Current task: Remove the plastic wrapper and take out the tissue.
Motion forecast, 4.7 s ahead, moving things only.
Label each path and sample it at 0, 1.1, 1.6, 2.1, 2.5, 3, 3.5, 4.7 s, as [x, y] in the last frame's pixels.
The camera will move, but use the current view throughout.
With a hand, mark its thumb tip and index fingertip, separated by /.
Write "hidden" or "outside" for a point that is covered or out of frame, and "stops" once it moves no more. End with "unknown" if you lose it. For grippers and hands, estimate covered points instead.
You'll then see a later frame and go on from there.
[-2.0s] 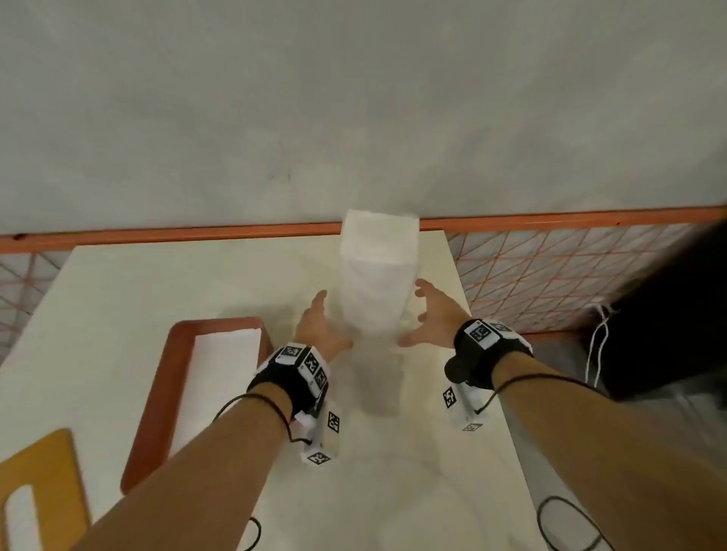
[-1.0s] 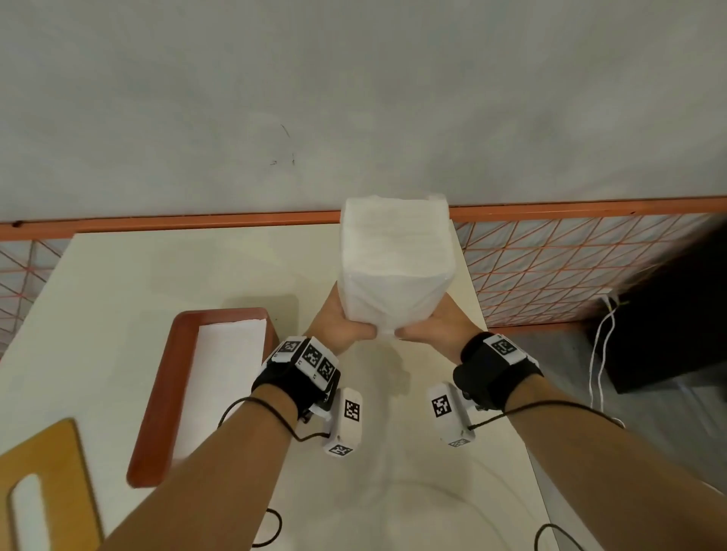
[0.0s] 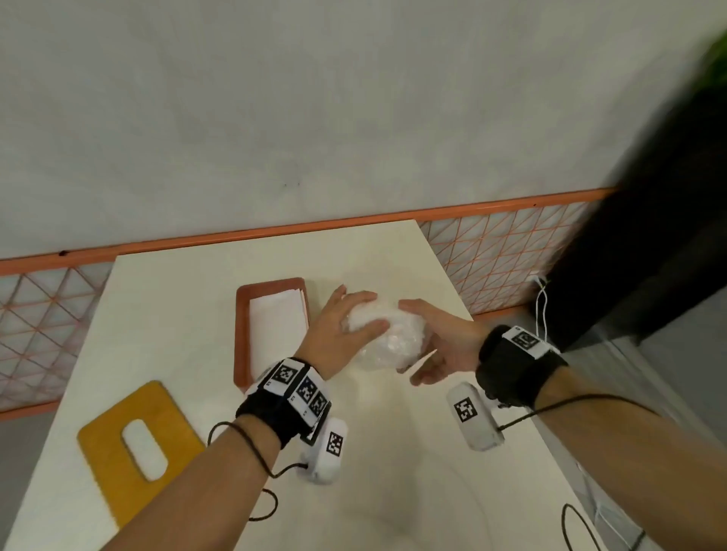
clear plastic tissue pack wrapper: [386, 336] [394, 361] [394, 362] [400, 362] stops
stack of white tissues: [386, 336] [394, 361] [394, 360] [400, 360] stops
left hand: [388, 324]/[382, 294] [390, 324]/[390, 311] [386, 334]/[364, 298] [387, 338]/[391, 332] [387, 342]/[371, 319] [386, 348]/[382, 313] [390, 364]/[397, 364] [393, 347]/[382, 350]
right hand: [395, 304]/[392, 349] [395, 334]/[403, 323] [406, 329]/[401, 311] [442, 332]/[430, 340] [413, 324]/[414, 310] [427, 307]/[416, 315] [409, 325]/[423, 279] [418, 322]/[418, 324]

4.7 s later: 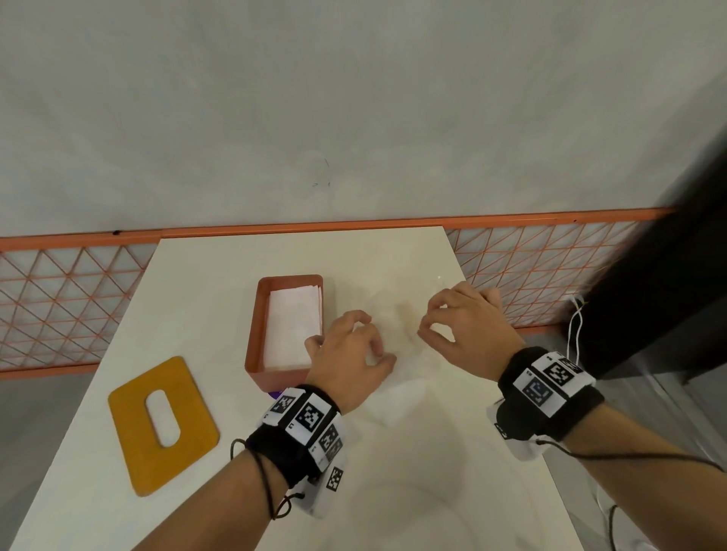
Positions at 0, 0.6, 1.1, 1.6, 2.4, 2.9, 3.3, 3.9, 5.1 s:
stack of white tissues: [399, 361] [396, 359] [393, 356] [393, 356] [394, 356] [397, 348] [398, 342] [403, 327] [416, 277]
left hand: [394, 353]/[382, 354] [397, 372]/[400, 330] [394, 367]/[393, 325] [395, 371]/[389, 324] [399, 379]/[388, 327] [393, 364]/[391, 337] [403, 380]/[391, 333] [401, 352]/[393, 321] [393, 394]/[351, 303]
right hand: [421, 330]/[422, 332] [417, 348]/[399, 334] [416, 354]/[398, 337] [419, 351]/[404, 340] [416, 342]/[401, 335] [432, 341]/[398, 309] [420, 331]/[409, 321] [419, 331]/[411, 306] [428, 294]/[415, 267]

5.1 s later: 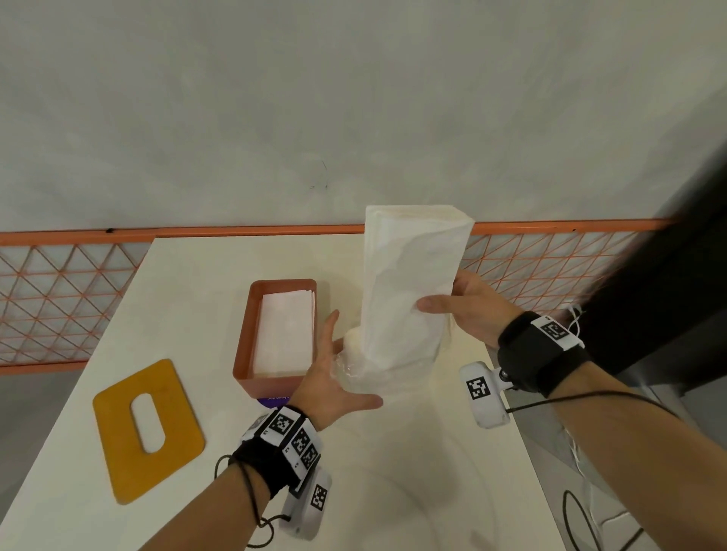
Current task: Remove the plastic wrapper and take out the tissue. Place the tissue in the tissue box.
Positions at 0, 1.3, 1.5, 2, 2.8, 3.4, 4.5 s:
clear plastic tissue pack wrapper: [389, 366] [204, 425] [183, 423] [175, 426] [179, 421] [177, 421] [397, 375]
stack of white tissues: [409, 286] [292, 300] [284, 312] [281, 321] [287, 327] [280, 329] [278, 332]
left hand: [382, 406]/[342, 311] [179, 457]/[175, 399] [152, 457]/[158, 410] [157, 460]/[154, 406] [159, 460]/[159, 407] [173, 463]/[167, 388] [398, 356]/[354, 327]
right hand: [421, 305]/[407, 276] [295, 288]/[302, 280] [284, 303]/[291, 293] [277, 316]/[287, 308] [270, 341]/[275, 303] [285, 321]/[267, 308] [418, 387]/[423, 388]

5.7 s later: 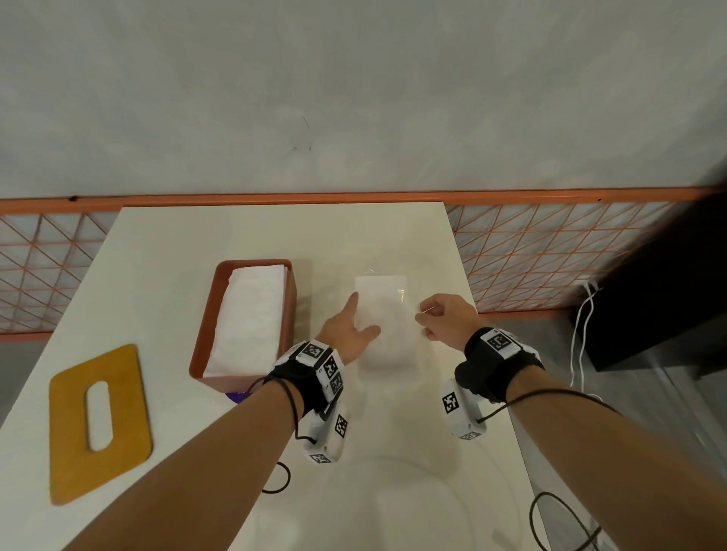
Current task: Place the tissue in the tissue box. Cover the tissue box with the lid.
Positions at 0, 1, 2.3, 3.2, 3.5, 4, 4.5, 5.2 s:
clear plastic tissue pack wrapper: [385, 325] [378, 306] stops
yellow slotted lid: [99, 417] [111, 412] [158, 329] [275, 309] stops
left hand: [379, 325]/[355, 294] [73, 377]/[83, 353] [36, 388]/[44, 343] [197, 329]/[208, 314] [200, 331]/[209, 314] [200, 333]/[209, 315] [201, 335]/[208, 315] [213, 362]/[209, 315]
right hand: [419, 316]/[419, 312] [155, 305]/[141, 295] [128, 336]/[145, 314] [272, 314]/[282, 296] [272, 316]/[282, 297] [269, 315]/[285, 298] [270, 313]/[287, 301] [249, 360]/[278, 315]

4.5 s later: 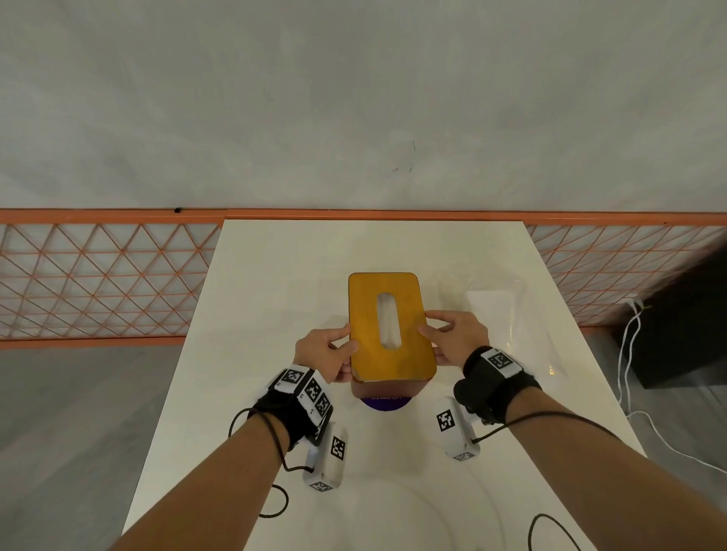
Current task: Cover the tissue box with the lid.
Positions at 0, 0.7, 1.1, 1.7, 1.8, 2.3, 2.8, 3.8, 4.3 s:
left hand: [357, 342]/[351, 323] [373, 367]/[351, 323] [372, 369]/[347, 320] [382, 380]/[360, 304] [382, 379]/[360, 304] [382, 381]/[361, 303] [380, 377]/[362, 307] [368, 365]/[358, 318] [372, 368]/[361, 321]
right hand: [419, 322]/[425, 312] [407, 366]/[413, 325] [405, 368]/[420, 322] [397, 293]/[401, 273] [397, 291]/[400, 273] [368, 293]/[361, 275] [378, 298]/[366, 278] [406, 330]/[409, 297] [407, 335]/[410, 302]

